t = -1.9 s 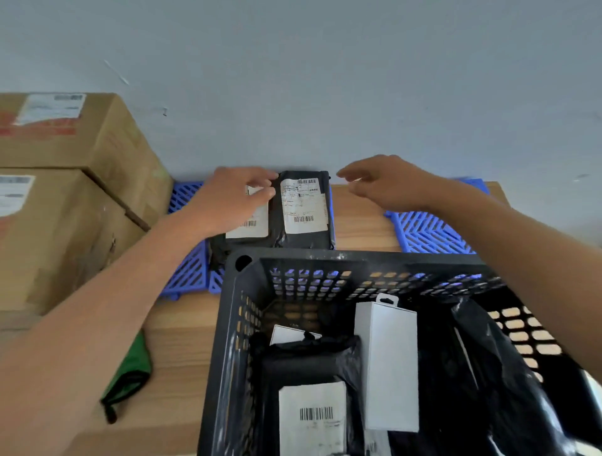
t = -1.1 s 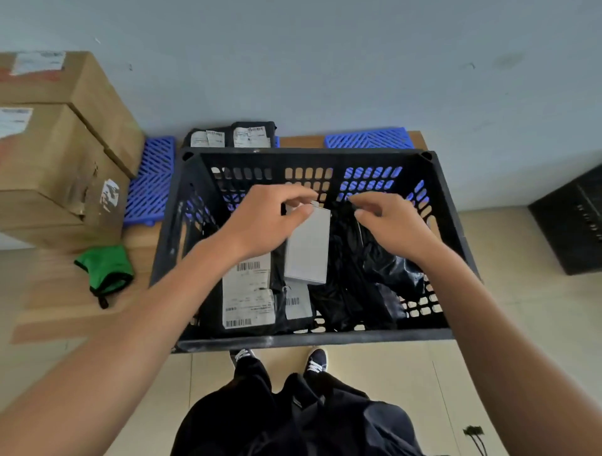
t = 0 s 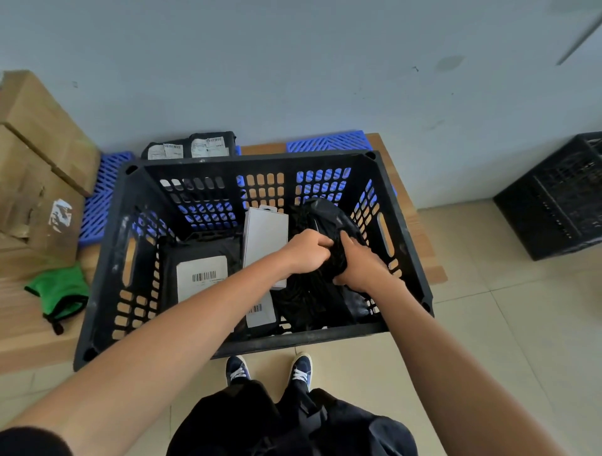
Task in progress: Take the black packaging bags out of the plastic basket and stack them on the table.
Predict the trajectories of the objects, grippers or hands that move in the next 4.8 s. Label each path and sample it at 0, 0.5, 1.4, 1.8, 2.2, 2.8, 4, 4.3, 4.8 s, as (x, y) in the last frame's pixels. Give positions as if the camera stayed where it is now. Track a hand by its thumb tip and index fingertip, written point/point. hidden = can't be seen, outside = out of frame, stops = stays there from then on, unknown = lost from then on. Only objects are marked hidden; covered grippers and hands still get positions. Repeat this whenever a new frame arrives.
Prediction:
black bag with torn, layered white labels: (331, 235) (334, 229) (306, 204) (300, 214) (292, 248) (251, 197) (145, 84) (136, 91) (158, 138)
left hand: (321, 256)/(329, 242) (303, 229)/(307, 218) (292, 217)/(264, 181) (269, 208)/(240, 153) (279, 244)/(276, 198) (229, 198)/(225, 187) (107, 94)/(100, 74) (119, 113)/(105, 89) (141, 159)/(137, 134)
right hand: (335, 282)/(343, 231) (338, 249)/(350, 236) (338, 234)/(331, 227) (348, 212)/(340, 209) (328, 210)/(327, 207) (305, 171)/(310, 161) (182, 107)/(172, 62) (160, 111)/(151, 71) (188, 153)/(168, 140)

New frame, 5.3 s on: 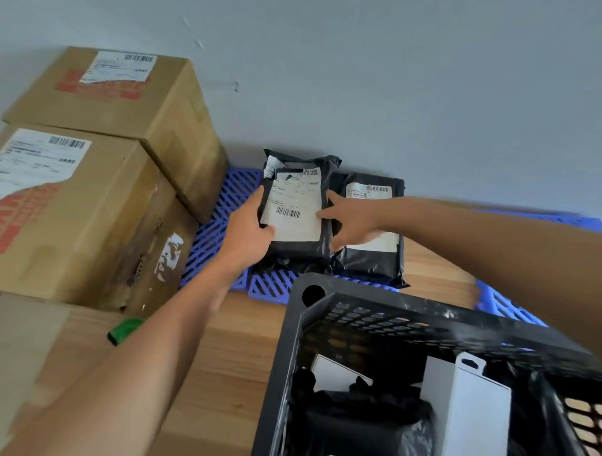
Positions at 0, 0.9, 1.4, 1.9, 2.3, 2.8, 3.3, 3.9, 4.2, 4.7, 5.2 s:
black bag with torn, layered white labels: (296, 205) (303, 203) (316, 211) stops
black bag with creased white label: (362, 428) (362, 428) (362, 428) (362, 428) (336, 452) (336, 454) outside (530, 450) (558, 401) (499, 419) outside
left hand: (270, 227)/(260, 187) (291, 244)/(295, 233) (304, 221)/(308, 194) outside/(487, 441) outside/(335, 445) outside outside outside outside outside outside
right hand: (331, 243)/(316, 207) (350, 224)/(331, 208) (444, 225)/(418, 186) outside outside/(411, 425) outside/(387, 439) outside outside outside outside outside

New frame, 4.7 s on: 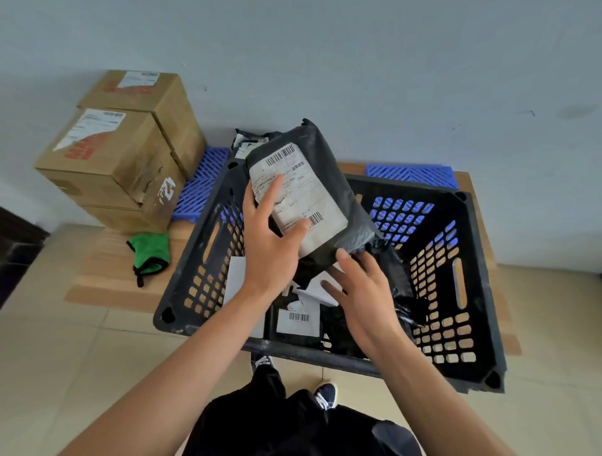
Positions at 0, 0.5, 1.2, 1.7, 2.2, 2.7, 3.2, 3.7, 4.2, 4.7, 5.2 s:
black bag with creased white label: (303, 196) (318, 203) (300, 115) (285, 102) (289, 140) (288, 153) (289, 156) (289, 157) (293, 151) stops
black bag with white shipping label: (395, 277) (395, 277) (395, 277) (395, 277) (395, 277) (395, 277) (395, 277) (395, 277) (395, 277) (395, 277) (381, 270)
left hand: (306, 222)/(283, 178) (318, 229)/(309, 178) (275, 130)/(270, 100) (263, 120)/(267, 82) (265, 154)/(284, 140) (272, 164)/(284, 152) (268, 168)/(280, 163) (266, 170)/(278, 168) (255, 119)/(265, 110) (333, 238)/(343, 232) (350, 291)/(361, 280)
right hand: (339, 254)/(341, 247) (343, 228)/(370, 186) (313, 155)/(323, 118) (297, 132)/(302, 104) (304, 160)/(304, 134) (299, 168)/(301, 158) (309, 169)/(299, 163) (308, 171)/(299, 168) (306, 141)/(293, 133) (371, 233)/(366, 219) (378, 294)/(393, 268)

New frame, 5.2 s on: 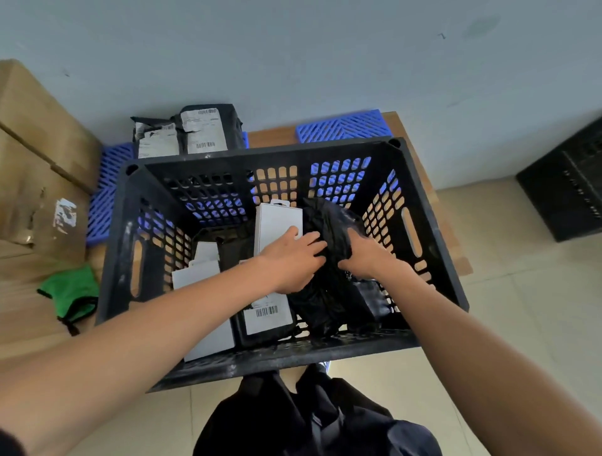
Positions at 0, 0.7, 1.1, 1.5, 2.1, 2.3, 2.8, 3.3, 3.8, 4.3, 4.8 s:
black bag with white shipping label: (337, 235) (338, 234) (343, 223) (328, 211) (325, 245) (326, 245) (297, 216) (280, 170) (289, 168) (224, 139) (108, 81)
left hand: (312, 270)/(319, 254) (323, 268)/(333, 248) (314, 233)/(319, 213) (305, 214)/(291, 189) (301, 236)/(302, 186) (308, 249)/(319, 202) (282, 216)/(274, 191) (262, 187)/(242, 184) (264, 205)/(247, 170) (203, 183)/(178, 145) (90, 120)/(68, 82)
right hand: (339, 263)/(348, 231) (353, 253)/(355, 245) (377, 238)/(364, 237) (369, 243)/(351, 228) (365, 232)/(342, 236) (357, 220)/(339, 233) (364, 150)/(353, 153) (300, 201)/(320, 154) (309, 193)/(313, 161) (246, 158)/(249, 131) (160, 106)/(138, 89)

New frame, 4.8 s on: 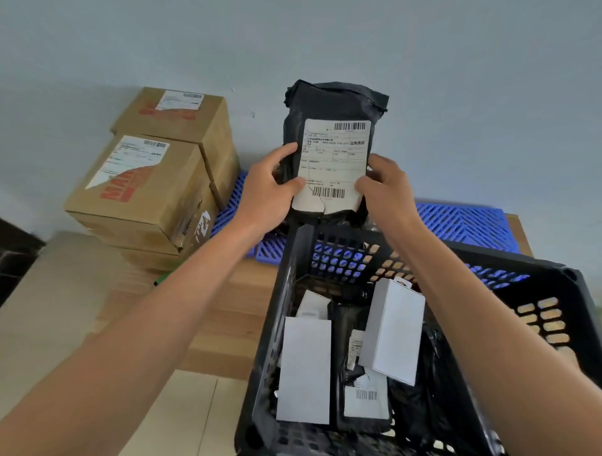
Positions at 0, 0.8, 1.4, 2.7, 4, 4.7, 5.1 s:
black bag with white shipping label: (332, 153) (293, 177) (292, 182) (300, 181) stops
black bag with split label and green mark: (461, 395) (461, 395) (461, 395) (461, 395) (461, 381) (471, 356) (482, 332)
left hand: (300, 178)/(295, 144) (283, 193)/(279, 170) (280, 199)/(275, 184) (370, 232)/(379, 216) (436, 377)/(436, 366) (455, 337)/(453, 303) (466, 336)/(445, 294)
right hand: (362, 183)/(348, 163) (318, 191)/(301, 176) (320, 187)/(298, 176) (453, 243)/(436, 225) (455, 420)/(472, 405) (496, 374)/(495, 378) (520, 370)/(501, 368)

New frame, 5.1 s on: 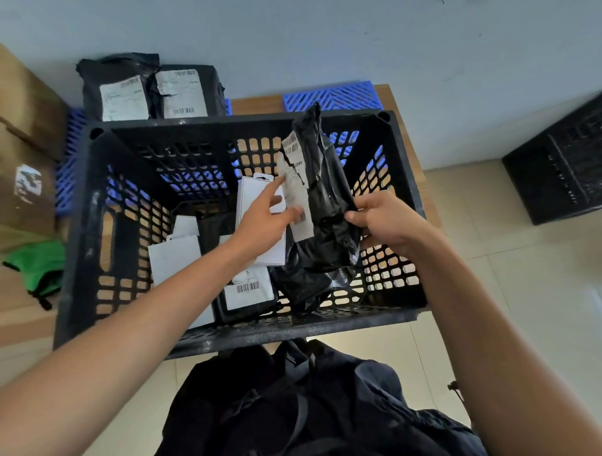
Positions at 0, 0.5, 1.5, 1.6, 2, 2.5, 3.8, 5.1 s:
black bag with split label and green mark: (318, 196) (306, 171) (253, 124) (240, 108) (151, 25) (158, 40) (176, 85) (183, 79)
crumpled glossy black bag: (310, 284) (310, 284) (310, 284) (310, 284) (310, 284) (310, 284) (310, 284) (313, 263)
left hand: (302, 203)/(284, 172) (290, 196)/(272, 163) (231, 165)/(187, 112) (212, 153)/(164, 97) (116, 77)/(68, 11) (119, 60)/(110, 24) (143, 72)/(148, 64) (306, 288)/(291, 300)
right hand: (350, 216)/(335, 220) (350, 192)/(333, 182) (278, 138)/(290, 102) (259, 126)/(274, 84) (174, 60)/outside (171, 48)/(161, 28) (205, 69)/(197, 66) (317, 262)/(321, 253)

